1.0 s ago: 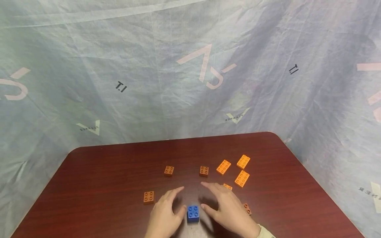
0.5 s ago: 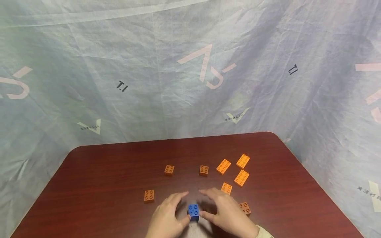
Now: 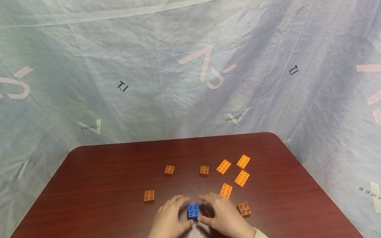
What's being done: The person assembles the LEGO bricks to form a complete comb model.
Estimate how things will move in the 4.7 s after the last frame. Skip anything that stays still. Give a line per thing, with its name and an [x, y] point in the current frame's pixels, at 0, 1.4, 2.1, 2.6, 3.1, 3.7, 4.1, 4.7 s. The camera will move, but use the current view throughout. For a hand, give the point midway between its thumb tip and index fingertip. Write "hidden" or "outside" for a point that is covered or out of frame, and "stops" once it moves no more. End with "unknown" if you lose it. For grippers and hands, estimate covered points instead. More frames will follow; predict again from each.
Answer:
right hand: [196, 210] [229, 198] [242, 202] [244, 209] [242, 209] stops

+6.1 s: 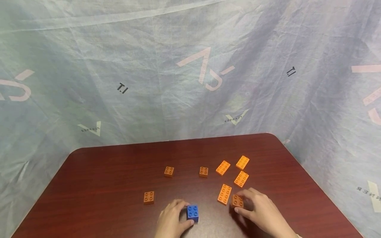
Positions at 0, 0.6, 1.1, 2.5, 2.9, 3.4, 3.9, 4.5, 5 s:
brown 2x2 LEGO brick: [238, 202] [230, 196] [218, 195] [200, 202] [196, 205] [194, 207] stops
right hand: [235, 205] [227, 198] [216, 197] [196, 205] [193, 208] [192, 211] stops

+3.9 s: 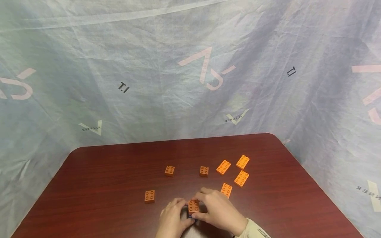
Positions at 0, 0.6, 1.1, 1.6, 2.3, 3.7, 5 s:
right hand: [192, 210] [193, 212] [193, 212] [193, 213] [192, 213] [207, 209] [227, 194]

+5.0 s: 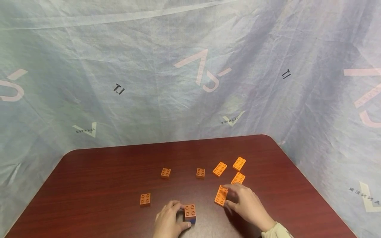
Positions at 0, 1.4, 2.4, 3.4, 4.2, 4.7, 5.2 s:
orange 2x4 LEGO brick: [221, 195] [219, 198] [220, 196] [217, 194] [206, 197] [199, 204] [197, 207]
right hand: [224, 196] [224, 199] [224, 200] [220, 197] [209, 200] [202, 205] [198, 207]

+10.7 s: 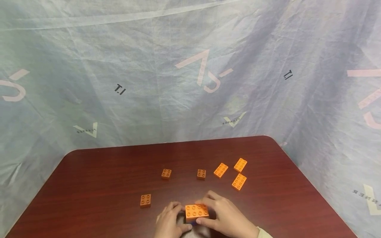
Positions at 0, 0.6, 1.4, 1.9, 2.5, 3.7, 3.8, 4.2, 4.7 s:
left hand: [190, 220] [190, 220] [190, 219] [186, 219] [175, 202] [149, 195] [148, 196] [147, 200] [147, 203]

